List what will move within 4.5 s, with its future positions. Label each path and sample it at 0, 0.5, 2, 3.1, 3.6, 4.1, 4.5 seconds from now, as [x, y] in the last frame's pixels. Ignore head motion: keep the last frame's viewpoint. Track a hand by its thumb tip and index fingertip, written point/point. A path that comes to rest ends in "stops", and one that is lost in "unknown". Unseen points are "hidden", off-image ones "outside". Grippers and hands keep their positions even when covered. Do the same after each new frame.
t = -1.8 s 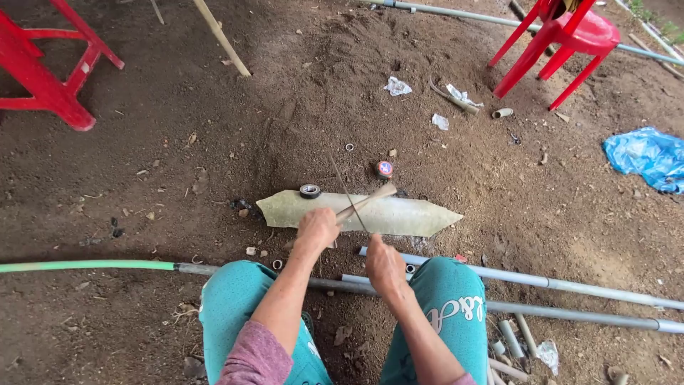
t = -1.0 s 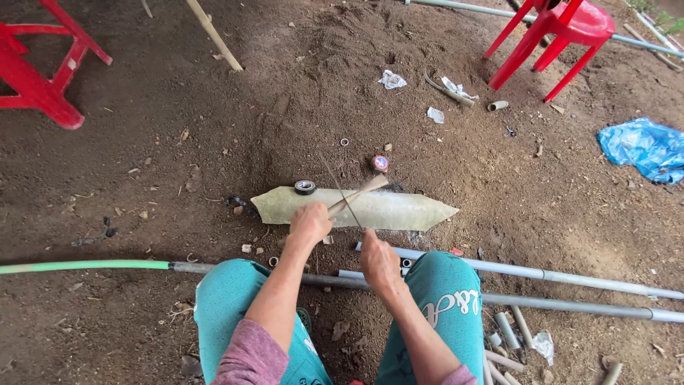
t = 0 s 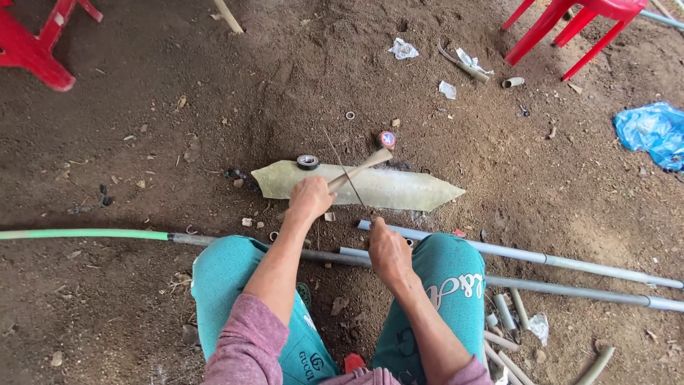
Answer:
beige plastic pipe piece: [342, 180] [339, 189] [358, 180] [352, 184] [353, 187] [355, 189] [348, 187]
thin hacksaw blade: [345, 171] [368, 157] [367, 148] [363, 153] [366, 156] [365, 148] [357, 155]
left hand: [329, 192]/[323, 196] [334, 197]/[329, 201] [342, 181]/[341, 189] [337, 189]/[337, 192] [338, 191]/[340, 195] [338, 192]/[341, 197] [333, 188]/[332, 196]
right hand: [373, 229]/[374, 231] [383, 219]/[387, 225] [379, 205]/[378, 212] [374, 216]/[373, 225] [371, 218]/[374, 226] [373, 207]/[375, 215] [367, 207]/[369, 215]

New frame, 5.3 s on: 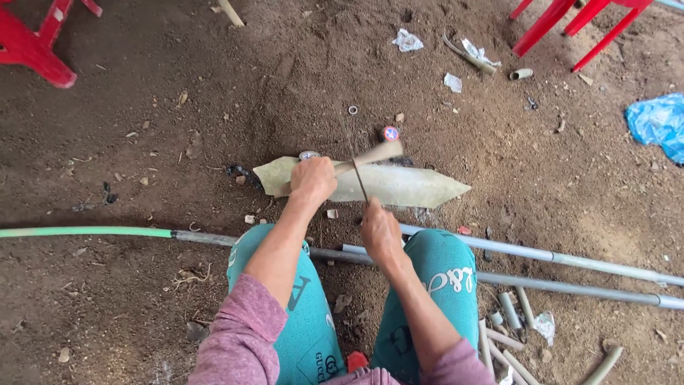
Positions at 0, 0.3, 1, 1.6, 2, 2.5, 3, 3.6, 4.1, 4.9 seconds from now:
beige plastic pipe piece: [341, 168] [343, 171] [343, 177] [333, 167] [334, 166] [341, 177] [342, 178] [345, 180] [349, 179] [339, 166]
right hand: [368, 207]/[366, 215] [367, 201]/[365, 211] [365, 209]/[365, 212] [364, 217]/[362, 224] [364, 221]/[363, 225] [368, 209]/[367, 215] [365, 209]/[368, 218] [371, 209]/[374, 211] stops

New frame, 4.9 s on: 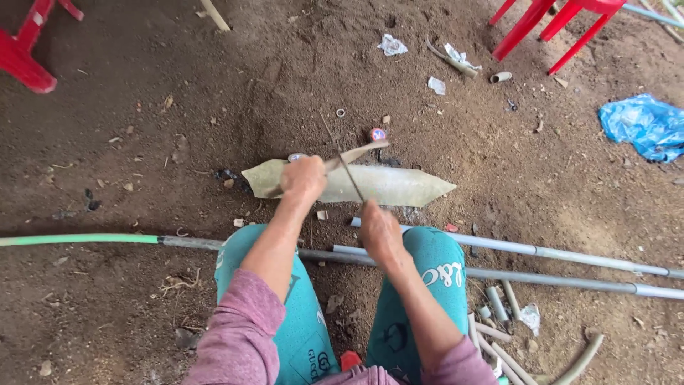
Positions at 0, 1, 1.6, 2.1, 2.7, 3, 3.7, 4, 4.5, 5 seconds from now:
beige plastic pipe piece: [328, 166] [336, 180] [324, 169] [323, 170] [332, 181] [336, 179] [322, 170] [318, 170] [326, 172] [333, 177]
right hand: [363, 209]/[363, 215] [361, 203]/[360, 211] [357, 215]/[357, 224] [352, 217]/[352, 226] [355, 215]/[357, 222] [357, 207]/[358, 214] [356, 216]/[353, 224] [353, 221]/[353, 225] [356, 211]/[354, 217] [354, 208]/[356, 214]

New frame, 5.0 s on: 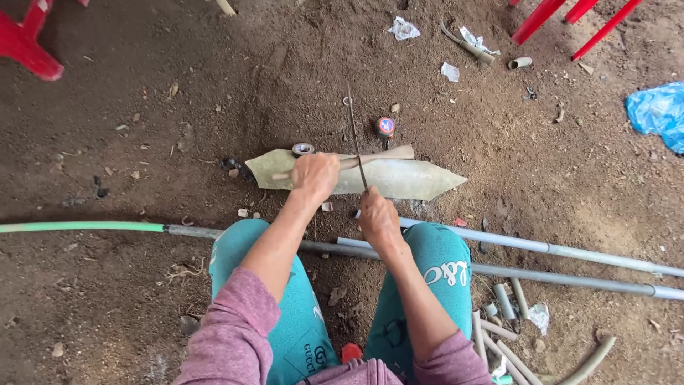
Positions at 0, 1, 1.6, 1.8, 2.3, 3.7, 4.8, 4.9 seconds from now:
beige plastic pipe piece: [344, 164] [333, 157] [341, 162] [325, 148] [332, 156] [322, 151] [335, 164] [330, 158]
thin hacksaw blade: [357, 139] [351, 154] [353, 144] [344, 154] [347, 146] [339, 154] [349, 151] [343, 150]
left hand: [331, 166]/[326, 172] [322, 162]/[320, 169] [328, 163]/[328, 173] [314, 153]/[310, 164] [317, 156]/[315, 168] [306, 156]/[307, 166] [319, 167]/[321, 177] [316, 158]/[316, 167]
right hand: [365, 196]/[366, 202] [367, 209]/[368, 214] [368, 200]/[369, 205] [363, 207]/[365, 213] [365, 201]/[364, 207] [359, 213]/[362, 217] [363, 204]/[364, 207] [361, 205]/[361, 210]

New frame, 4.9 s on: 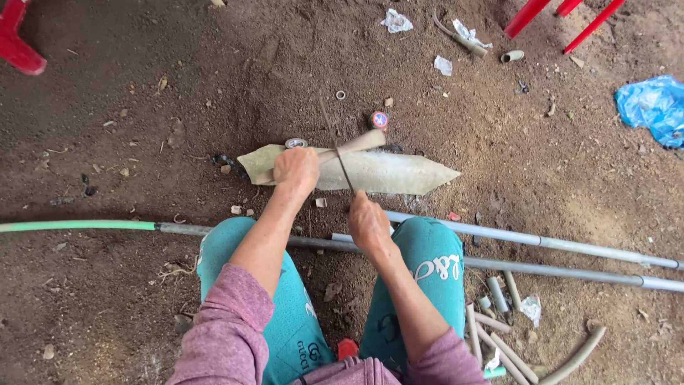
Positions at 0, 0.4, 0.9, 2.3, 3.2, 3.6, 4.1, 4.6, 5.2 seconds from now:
beige plastic pipe piece: [323, 156] [321, 155] [316, 149] [327, 161] [340, 158] [341, 160] [338, 149] [346, 159] [356, 166]
thin hacksaw blade: [336, 148] [335, 150] [331, 149] [339, 148] [347, 135] [345, 140] [375, 123] [368, 132] [361, 137]
left hand: [308, 157]/[309, 166] [306, 160]/[306, 170] [300, 157]/[300, 165] [314, 165]/[313, 174] [329, 165]/[326, 165] [335, 172]/[333, 180] [328, 160]/[322, 158] [339, 172]/[332, 163] [346, 177]/[344, 169]
right hand: [355, 203]/[355, 207] [355, 203]/[353, 210] [351, 208]/[354, 208] [358, 203]/[356, 208] [368, 193]/[370, 198] [365, 194]/[367, 202] [389, 191]/[383, 195] [385, 196]/[384, 200] [378, 200]/[379, 202]

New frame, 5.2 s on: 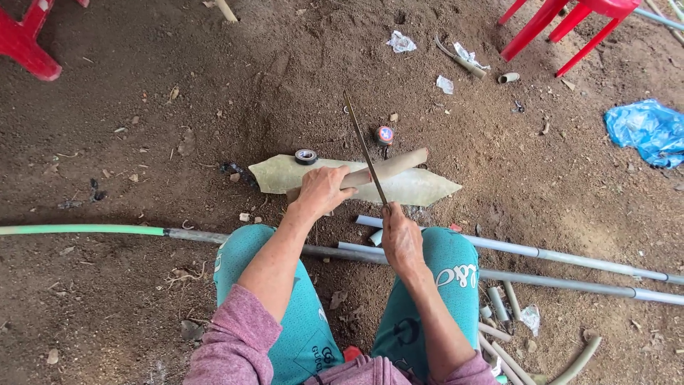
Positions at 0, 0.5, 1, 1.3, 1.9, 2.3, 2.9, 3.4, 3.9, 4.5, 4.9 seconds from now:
beige plastic pipe piece: [359, 178] [361, 177] [362, 177] [355, 178] [350, 172] [342, 172] [331, 170] [335, 177] [325, 170] stops
thin hacksaw blade: [366, 150] [365, 149] [371, 150] [366, 148] [358, 142] [353, 144] [341, 154] [347, 156] [337, 160] stops
left hand: [350, 187]/[347, 180] [351, 188]/[348, 182] [349, 183]/[346, 180] [343, 185]/[341, 184] [338, 176]/[335, 182] [331, 176]/[330, 181] [319, 174]/[316, 182] [325, 182]/[322, 186] [312, 174]/[311, 182] [319, 179]/[317, 186] [314, 177]/[311, 185]
right hand: [382, 212]/[382, 213] [382, 211]/[383, 211] [379, 210]/[382, 214] [375, 209]/[379, 215] [375, 199]/[372, 204] [364, 197]/[363, 203] [358, 208]/[360, 213] [357, 205]/[359, 212] [354, 218]/[355, 222] [359, 211]/[358, 218] [354, 219]/[356, 225]

